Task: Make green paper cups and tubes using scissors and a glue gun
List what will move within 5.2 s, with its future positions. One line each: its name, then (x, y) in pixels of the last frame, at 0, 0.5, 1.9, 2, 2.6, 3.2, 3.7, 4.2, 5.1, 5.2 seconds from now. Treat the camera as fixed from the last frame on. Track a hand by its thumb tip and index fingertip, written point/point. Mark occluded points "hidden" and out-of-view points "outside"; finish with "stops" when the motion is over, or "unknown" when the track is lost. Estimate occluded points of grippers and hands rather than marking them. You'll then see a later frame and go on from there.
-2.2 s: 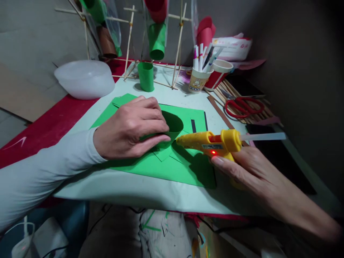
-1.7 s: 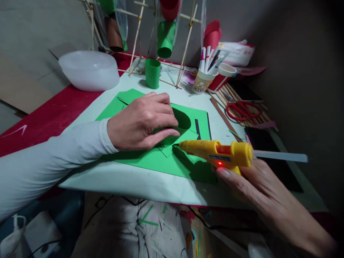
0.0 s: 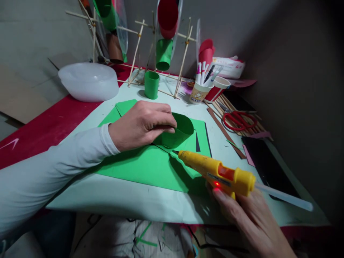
yellow hot glue gun: (220, 174) (196, 165) (201, 163) (202, 163) (213, 164) (216, 159) (216, 146) (216, 137) (214, 159) (212, 159)
left hand: (173, 127)/(175, 134) (173, 127)/(175, 137) (171, 128)/(175, 135) (171, 129)/(176, 134) (170, 128)/(175, 132) (169, 128)/(178, 134) (165, 129)/(181, 134) (164, 130)/(182, 135) (171, 129)/(178, 135) (170, 128)/(178, 135)
right hand: (215, 192)/(207, 190) (200, 174)/(202, 194) (205, 175)/(206, 190) (208, 175)/(209, 192) (215, 175)/(223, 193) (217, 169)/(228, 188) (213, 157)/(230, 173) (213, 146)/(232, 164) (214, 167)/(229, 190) (212, 167)/(231, 193)

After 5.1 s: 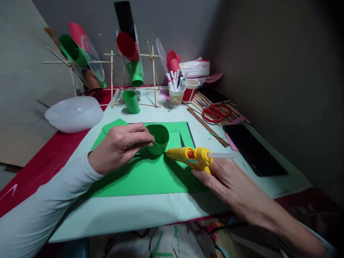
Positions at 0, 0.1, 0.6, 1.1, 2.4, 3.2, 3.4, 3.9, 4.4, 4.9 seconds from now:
yellow hot glue gun: (192, 158) (190, 158) (176, 161) (189, 160) (214, 120) (219, 88) (217, 92) (216, 97) (208, 104) (178, 127)
green paper tube with square base: (157, 140) (158, 139) (157, 139) (158, 140) (155, 134) (156, 131) (156, 130) (155, 126) (125, 103) (126, 98)
smaller green paper sheet: (174, 139) (174, 139) (174, 139) (174, 139) (174, 139) (176, 117) (175, 115) (183, 125) (158, 131) (149, 136)
right hand: (192, 166)/(211, 184) (190, 167)/(212, 186) (179, 172)/(193, 187) (191, 170)/(202, 184) (208, 125)/(213, 145) (192, 107)/(195, 107) (190, 112)/(195, 110) (190, 113)/(196, 112) (189, 116)/(191, 116) (190, 135)/(180, 129)

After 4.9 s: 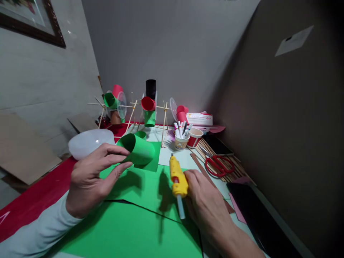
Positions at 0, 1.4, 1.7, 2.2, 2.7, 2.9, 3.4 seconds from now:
yellow hot glue gun: (178, 179) (169, 207) (169, 207) (169, 207) (169, 207) (169, 207) (162, 193)
green paper tube with square base: (137, 150) (159, 175) (170, 163) (166, 168) (160, 165) (147, 155) (136, 144)
left hand: (128, 162)/(129, 164) (134, 201)/(152, 187) (139, 162)/(144, 153) (153, 179)/(155, 190) (151, 183)/(156, 183) (144, 176)/(144, 175) (132, 158)/(129, 160)
right hand: (190, 189)/(181, 180) (176, 169)/(179, 188) (178, 169)/(183, 182) (175, 173)/(176, 184) (178, 170)/(175, 165) (177, 179)/(178, 188) (176, 212)/(172, 206)

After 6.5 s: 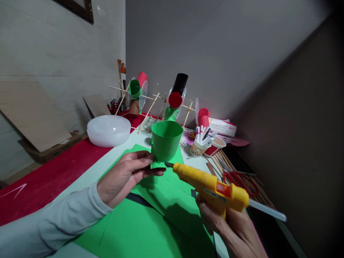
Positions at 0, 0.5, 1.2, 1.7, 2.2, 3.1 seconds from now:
yellow hot glue gun: hidden (218, 190) (222, 190) (224, 187) (223, 182) (246, 172)
green paper tube with square base: (166, 142) (164, 141) (163, 141) (162, 142) (163, 142) (156, 151)
left hand: (154, 159)/(160, 157) (154, 160)/(160, 154) (155, 159)/(160, 153) (157, 160)/(158, 152) (157, 160)/(156, 150) (158, 158)/(161, 157)

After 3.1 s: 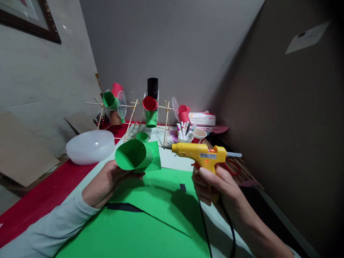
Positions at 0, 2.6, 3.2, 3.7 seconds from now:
yellow hot glue gun: (204, 156) (199, 167) (198, 168) (197, 170)
green paper tube with square base: (135, 156) (133, 168) (129, 161) (126, 156)
left hand: (138, 162)/(142, 160) (117, 183)/(139, 163) (123, 171)/(134, 157) (130, 165)/(135, 156)
right hand: (198, 168)/(204, 178) (192, 181)/(199, 198) (189, 179)/(199, 201) (188, 181)/(195, 201)

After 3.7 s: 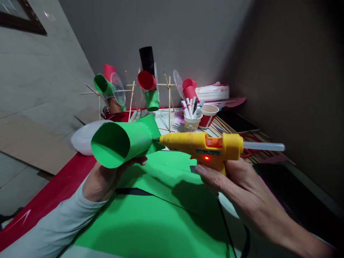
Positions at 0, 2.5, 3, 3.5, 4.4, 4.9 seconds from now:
yellow hot glue gun: (207, 148) (225, 154) hidden hidden (212, 160) (210, 159)
green paper tube with square base: (124, 142) (154, 181) (144, 182) (145, 183) (146, 185) (144, 182)
left hand: (130, 152)/(133, 141) (134, 157)/(142, 160) (132, 154)/(137, 157) (129, 152)/(132, 158) (128, 151)/(131, 159) (126, 150)/(129, 155)
right hand: (196, 163)/(207, 185) (207, 171)/(199, 168) unknown

